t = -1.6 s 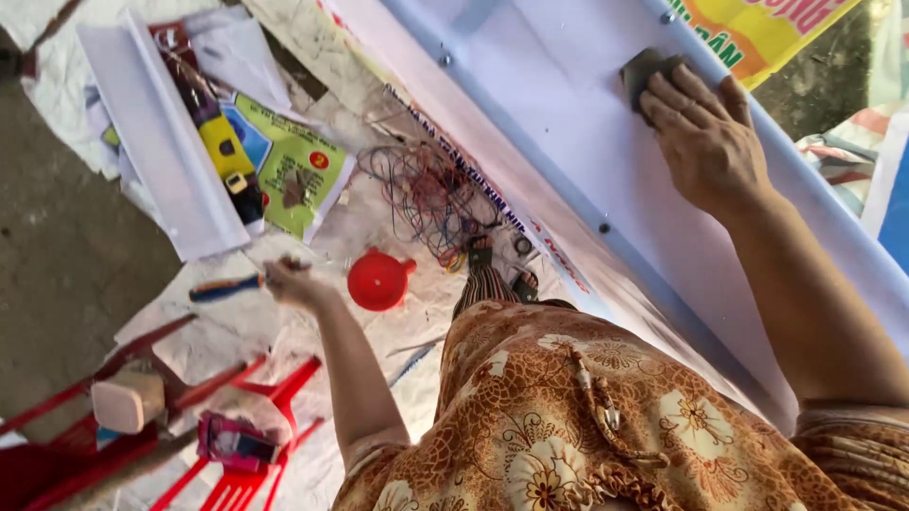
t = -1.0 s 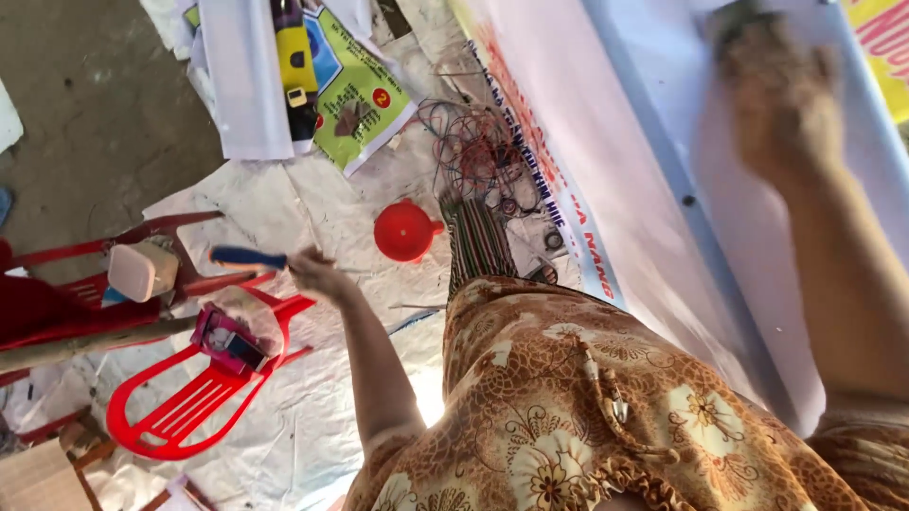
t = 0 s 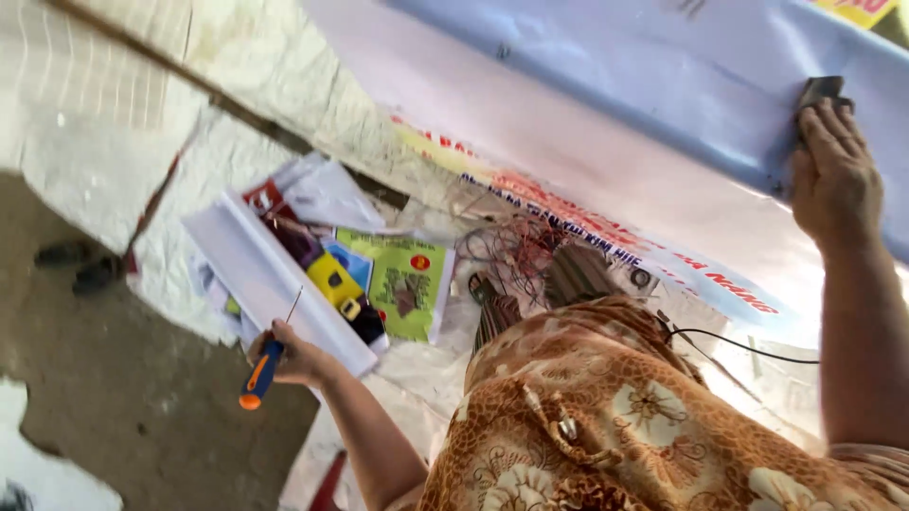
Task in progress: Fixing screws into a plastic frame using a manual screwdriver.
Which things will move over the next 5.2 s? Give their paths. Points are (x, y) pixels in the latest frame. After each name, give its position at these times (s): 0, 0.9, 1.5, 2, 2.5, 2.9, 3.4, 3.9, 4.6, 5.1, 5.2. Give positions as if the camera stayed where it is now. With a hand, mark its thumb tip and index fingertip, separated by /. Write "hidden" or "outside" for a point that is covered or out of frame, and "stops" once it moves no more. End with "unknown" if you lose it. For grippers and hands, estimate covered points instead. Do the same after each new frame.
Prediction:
blue and orange screwdriver: (264, 368) (245, 287) outside outside (297, 13) (298, 21) (294, 20) (301, 30) (294, 27) (300, 16) (302, 22)
dark gray sanding pad: (822, 97) (837, 149) (715, 137) (771, 175) (701, 154) (718, 159) (673, 159) (723, 163) (732, 175) (719, 92) (707, 99)
left hand: (276, 326)/(270, 334) (247, 248)/(243, 246) outside outside (314, 2)/outside (314, 11)/outside (311, 7)/outside (315, 15)/outside (310, 15)/outside (316, 7)/outside (316, 8)/outside
right hand: (804, 152)/(805, 114) (800, 184)/(829, 155) (652, 182)/(664, 143) (699, 200)/(714, 178) (668, 195)/(673, 164) (705, 196)/(696, 193) (667, 183)/(656, 194) (724, 190)/(727, 167) (723, 199)/(714, 191) (693, 126)/(685, 118) (691, 130)/(679, 122)

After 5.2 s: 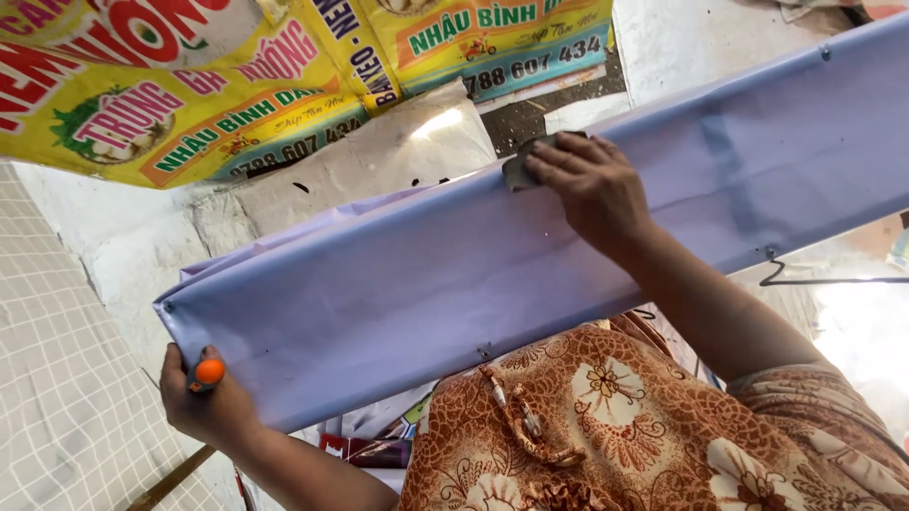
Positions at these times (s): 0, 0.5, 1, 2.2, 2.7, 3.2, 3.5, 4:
blue and orange screwdriver: (205, 373) (202, 370) (484, 153) (509, 100) (513, 101) (505, 111) (511, 122) (507, 115)
dark gray sanding pad: (530, 165) (524, 231) (480, 320) stops
left hand: (204, 355)/(179, 344) (195, 340)/(167, 333) (504, 183)/(501, 154) (521, 162)/(516, 129) (525, 161)/(518, 126) (521, 157)/(517, 122) (522, 160)/(512, 125) (530, 166)/(500, 102)
right hand: (544, 171)/(529, 167) (539, 252)/(518, 250) (438, 187)/(427, 132) (466, 128)/(450, 52) (474, 125)/(456, 57) (499, 135)/(481, 40) (516, 133)/(502, 81) (509, 124)/(502, 66)

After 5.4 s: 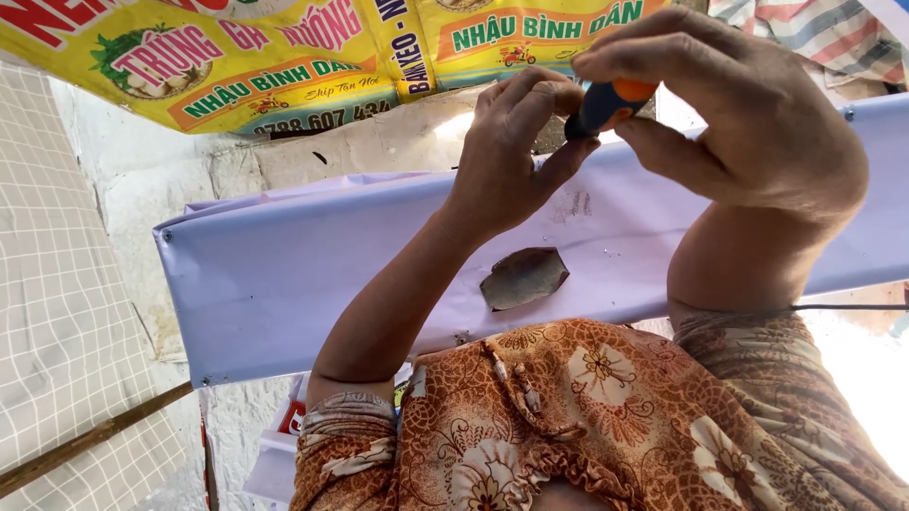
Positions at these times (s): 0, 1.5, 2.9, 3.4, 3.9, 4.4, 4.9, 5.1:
blue and orange screwdriver: (602, 108) hidden (403, 134) (394, 141) (359, 165) (347, 188) (359, 179) (362, 177)
left hand: (594, 139)/(587, 106) (326, 181)/(321, 145) (399, 207)/(393, 188) (401, 208)/(395, 195) (405, 211)/(396, 202) (410, 214)/(385, 210) (415, 215)/(393, 209) (411, 213)/(397, 206)

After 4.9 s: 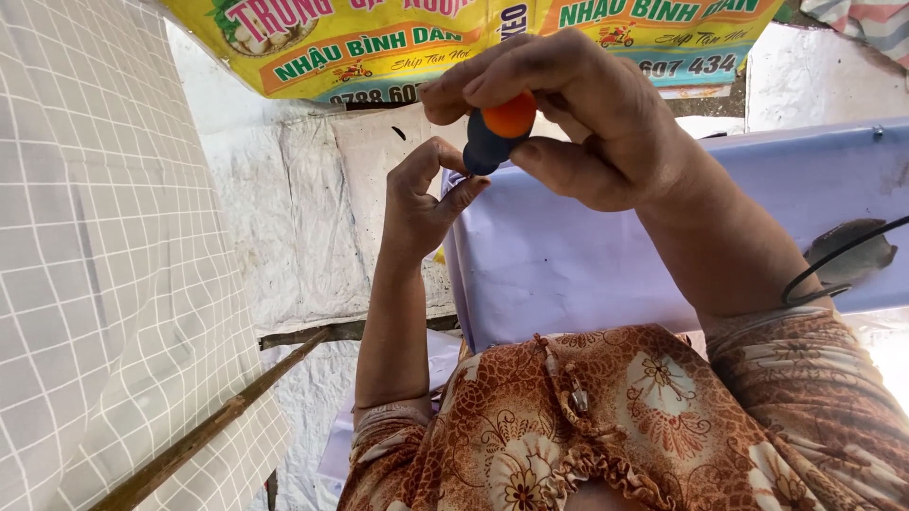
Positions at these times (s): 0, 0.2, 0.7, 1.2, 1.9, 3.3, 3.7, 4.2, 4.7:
blue and orange screwdriver: (496, 132) (499, 131) (491, 134) (501, 121) (594, 75) (516, 288) (509, 354) (510, 393) (513, 386)
left hand: (491, 186)/(470, 178) (485, 185)/(475, 174) (495, 183)/(462, 183) (486, 177)/(478, 170) (444, 173)/(440, 153) (469, 308)/(469, 300) stops
right hand: (509, 148)/(490, 97) (508, 168)/(484, 99) (507, 138)/(467, 94) (516, 162)/(479, 67) (681, 18)/(697, 16) (564, 313)/(537, 260) (557, 389)/(522, 369) (566, 476)/(531, 443) (558, 489)/(530, 432)

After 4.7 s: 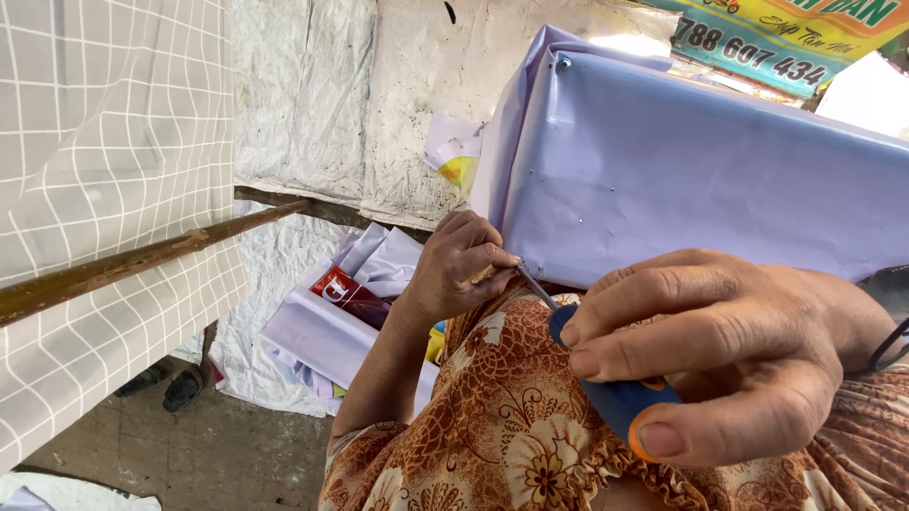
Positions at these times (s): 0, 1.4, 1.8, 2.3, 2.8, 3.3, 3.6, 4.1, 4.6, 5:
blue and orange screwdriver: (614, 380) (668, 332) (657, 335) (629, 331) (599, 380) (607, 359) (603, 351) (596, 349) (595, 374) (598, 366)
right hand: (620, 493)/(664, 446) (725, 386)/(635, 310) (650, 394)/(717, 414) (662, 391)/(665, 376) (615, 417)/(649, 381) (613, 409)/(657, 419) (602, 407)/(634, 408) (584, 398)/(631, 416) (583, 470)/(621, 457) (595, 428)/(633, 447)

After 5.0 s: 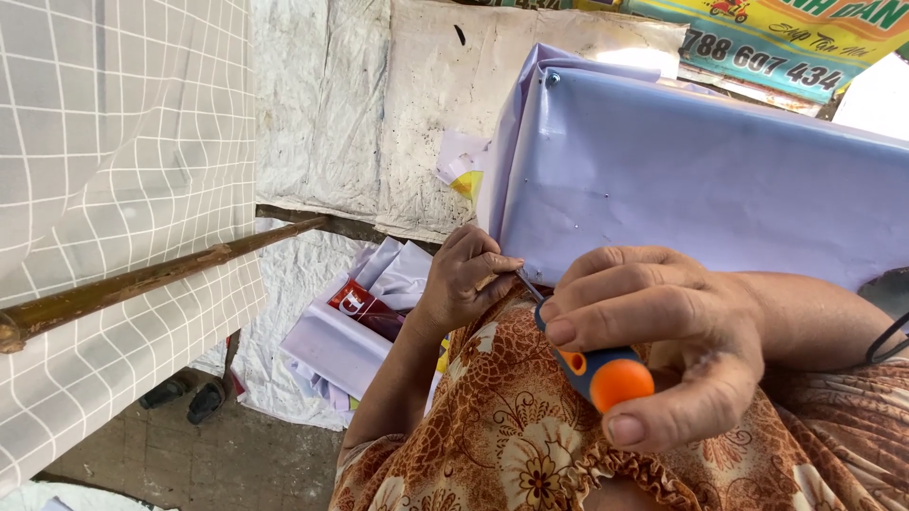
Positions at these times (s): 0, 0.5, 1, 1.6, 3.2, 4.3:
blue and orange screwdriver: (588, 361) (597, 363) (630, 379) outside outside outside
dark gray sanding pad: hidden hidden outside outside (470, 124) (587, 152)
left hand: (518, 277)/(518, 265) (517, 278)/(516, 269) (521, 290)/(518, 275) (530, 251)/(524, 247) (446, 139)/(462, 119) (535, 163)/(537, 109)
right hand: (590, 423)/(623, 438) (603, 404)/(630, 359) (607, 417)/(631, 345) outside outside outside

